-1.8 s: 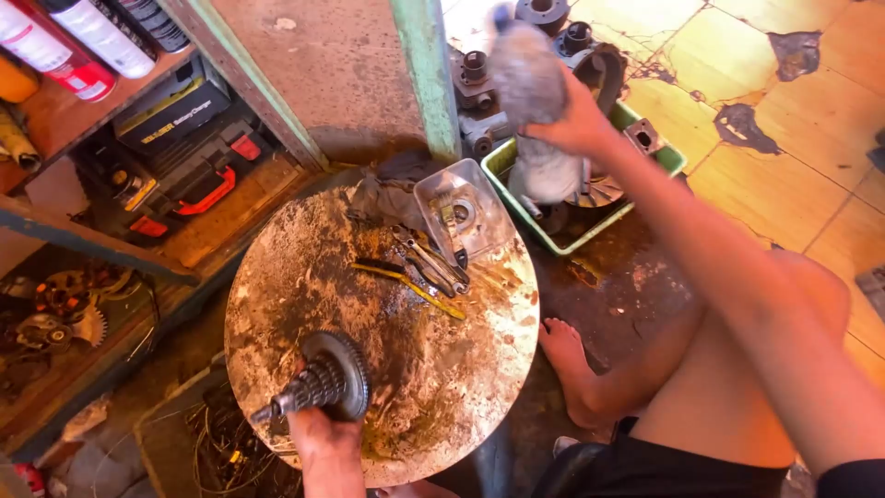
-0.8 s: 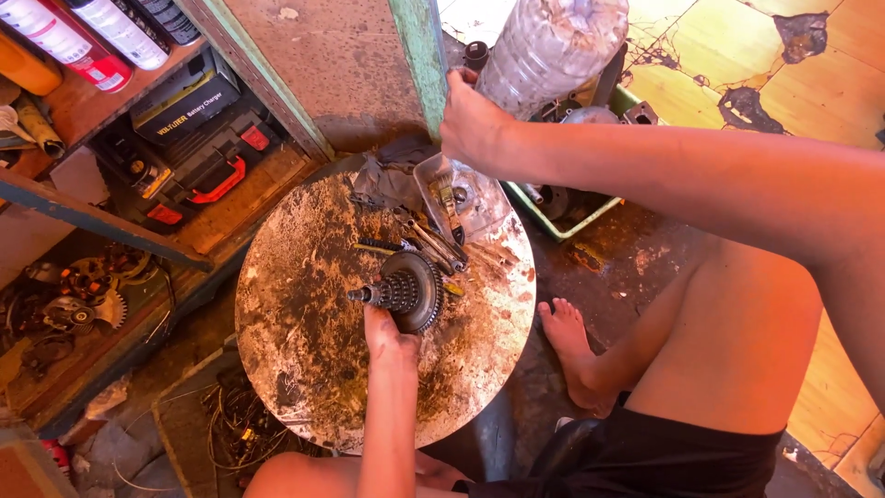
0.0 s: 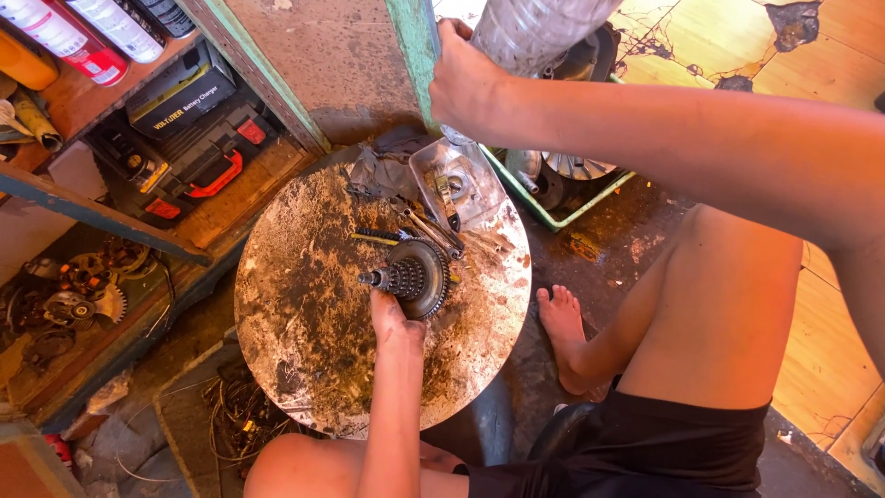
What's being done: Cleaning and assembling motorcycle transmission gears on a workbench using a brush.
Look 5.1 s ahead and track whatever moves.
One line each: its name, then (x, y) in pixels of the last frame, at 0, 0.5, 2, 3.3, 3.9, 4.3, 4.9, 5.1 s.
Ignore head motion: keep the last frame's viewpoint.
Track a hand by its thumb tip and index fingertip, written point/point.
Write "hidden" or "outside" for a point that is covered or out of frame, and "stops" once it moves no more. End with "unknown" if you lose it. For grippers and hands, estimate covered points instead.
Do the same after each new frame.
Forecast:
clear plastic bottle with blue cap: (526, 35) (532, 37) (506, 42) (516, 61) stops
left hand: (383, 258)/(407, 254) (383, 260)/(407, 257) (381, 274)/(403, 267) (377, 277)/(395, 267) (380, 270)/(393, 269) (381, 280)/(394, 267) stops
right hand: (494, 122)/(489, 94) (480, 119)/(482, 99) (474, 117)/(472, 104) (467, 139)/(466, 121) stops

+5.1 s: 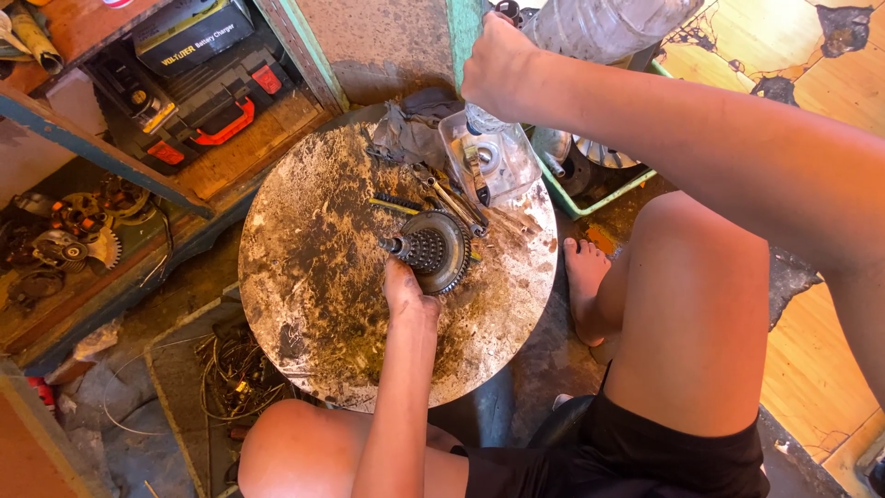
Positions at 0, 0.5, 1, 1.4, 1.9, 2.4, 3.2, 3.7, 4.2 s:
right hand: (511, 103)/(510, 90) (521, 90)/(520, 86) (511, 78)/(513, 85) (510, 79)/(511, 85) (511, 80)/(511, 84) (513, 78)/(511, 83) (512, 80)/(509, 81) (519, 74)/(515, 73) (514, 81)/(510, 78)

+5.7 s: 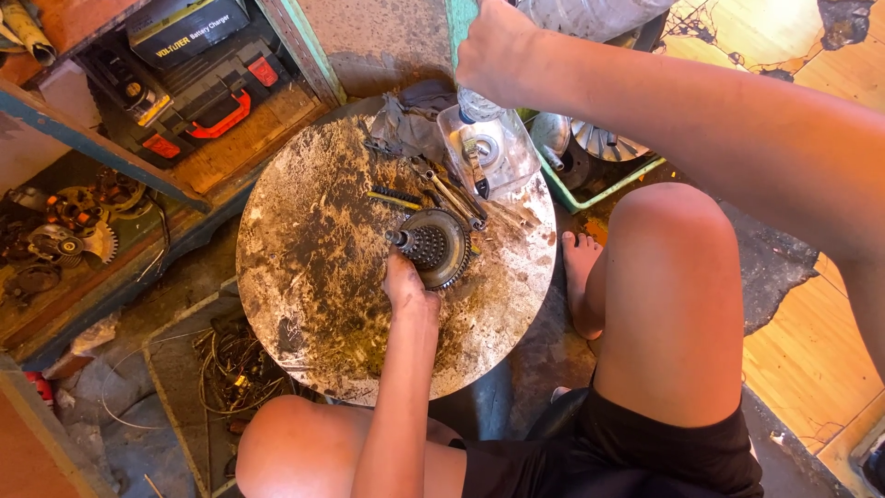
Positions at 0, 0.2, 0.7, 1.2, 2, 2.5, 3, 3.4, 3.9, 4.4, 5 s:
steel transmission gear shaft: (427, 246) (427, 246) (425, 244) (413, 253) (415, 254) (407, 265) (385, 293) (364, 309) (365, 283) (376, 261) (367, 258)
clear plastic bottle with blue cap: (574, 17) (576, 16) (616, 22) (573, 105) (556, 150) stops
paintbrush with black handle: (477, 167) (477, 167) (477, 167) (477, 167) (477, 167) (482, 174) (484, 115) (473, 119) (428, 102) (366, 189) (371, 205)
left hand: (405, 236)/(408, 252) (406, 235)/(407, 252) (400, 239)/(414, 232) (399, 234)/(413, 226) (393, 235)/(406, 223) (375, 242)/(389, 226) (357, 276)/(371, 255) (339, 295)/(352, 272) (334, 286)/(345, 262) (342, 264)/(359, 247) (336, 268)/(349, 247)
right hand: (514, 78)/(508, 70) (515, 78)/(509, 69) (555, 74)/(549, 61) (564, 127)/(590, 81) (553, 194)/(578, 120) (517, 204)/(483, 181) (474, 129)/(471, 120) (474, 138)/(465, 127) (419, 77)/(437, 84) (368, 193)/(359, 189) (374, 216)/(369, 217)

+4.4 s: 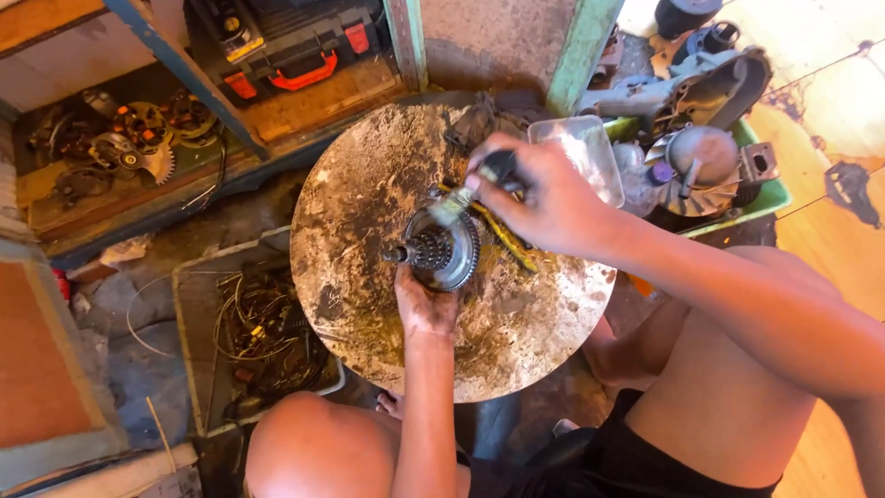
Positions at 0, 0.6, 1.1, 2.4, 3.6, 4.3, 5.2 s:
steel transmission gear shaft: (436, 250) (427, 246) (410, 248) (423, 259) (417, 262) (410, 266) (416, 253)
paintbrush with black handle: (474, 184) (473, 201) (566, 71) (457, 219) (476, 195) (573, 121) (477, 253)
left hand: (404, 246)/(422, 233) (396, 248)/(411, 230) (378, 249)/(390, 230) (391, 256)/(408, 243) (388, 247)/(412, 236) (385, 253)/(407, 242) (389, 255)/(403, 241)
right hand: (479, 189)/(471, 183) (475, 212)/(470, 212) (562, 53)/(588, 40) (468, 203)/(457, 200) (483, 175)/(479, 182) (567, 132)/(568, 128) (483, 267)/(468, 268)

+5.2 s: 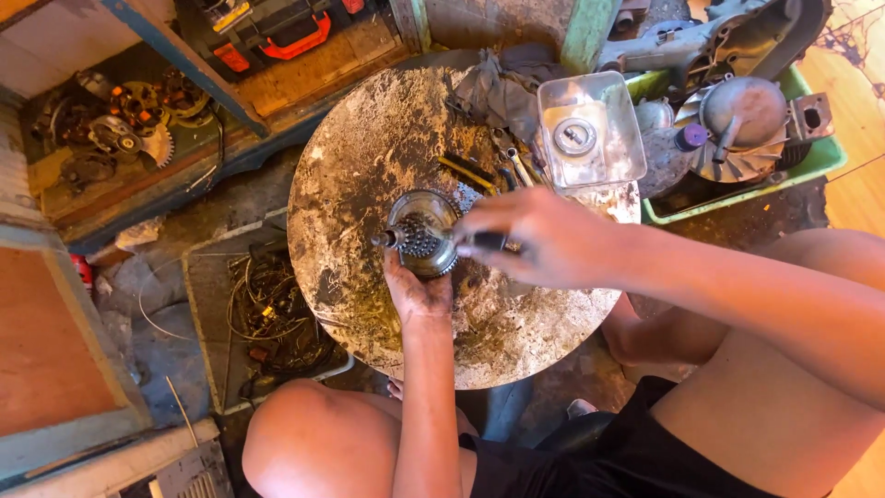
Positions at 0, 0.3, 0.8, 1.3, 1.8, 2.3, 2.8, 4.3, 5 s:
steel transmission gear shaft: (418, 235) (414, 232) (410, 227) (453, 240) (466, 254) (443, 255) (433, 255) (429, 250) (407, 248)
paintbrush with black handle: (473, 242) (472, 242) (472, 166) (431, 183) (423, 208) (487, 127) (577, 112) (473, 172) (548, 66)
left hand: (388, 239)/(404, 223) (381, 238)/(394, 219) (349, 258)/(388, 225) (352, 274)/(399, 240) (359, 282)/(383, 243) (346, 278)/(384, 235) (343, 277)/(376, 250) (356, 258)/(403, 224) (350, 272)/(375, 237)
right hand: (478, 258)/(462, 260) (478, 253)/(469, 254) (480, 173)/(471, 171) (441, 170)/(437, 169) (411, 197)/(418, 192) (477, 115)/(479, 115) (582, 117)/(591, 129) (488, 144)/(484, 145) (571, 49)/(573, 38)

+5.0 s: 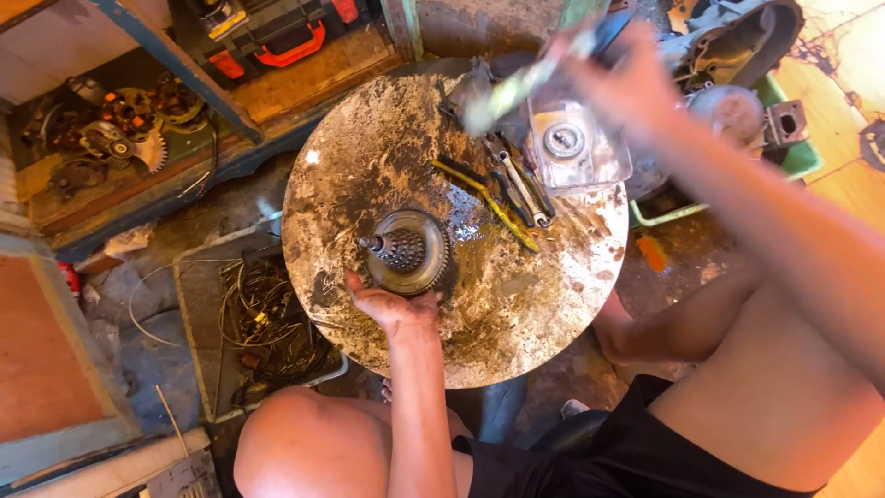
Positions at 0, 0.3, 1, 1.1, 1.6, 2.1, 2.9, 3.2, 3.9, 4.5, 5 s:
paintbrush with black handle: (539, 72) (589, 88) (451, 265) (455, 241) (473, 189) (596, 59) (498, 129) (481, 166) (470, 203) (578, 66) (570, 85)
left hand: (347, 274)/(372, 241) (341, 273)/(359, 253) (358, 278)/(385, 237) (359, 281)/(387, 238) (365, 268)/(391, 234) (363, 255)/(374, 243) (383, 228)/(410, 207) (385, 229)/(411, 205) (383, 237)/(406, 220) (384, 236)/(398, 233) (393, 233)/(412, 226)
right hand: (561, 55)/(563, 46) (587, 96)/(586, 90) (456, 276)/(437, 276) (457, 255)/(446, 253) (484, 185)/(475, 183) (590, 54)/(599, 75) (498, 116)/(487, 118) (485, 147)/(484, 167) (466, 199)/(471, 215) (573, 69)/(587, 65) (564, 100)/(565, 100)

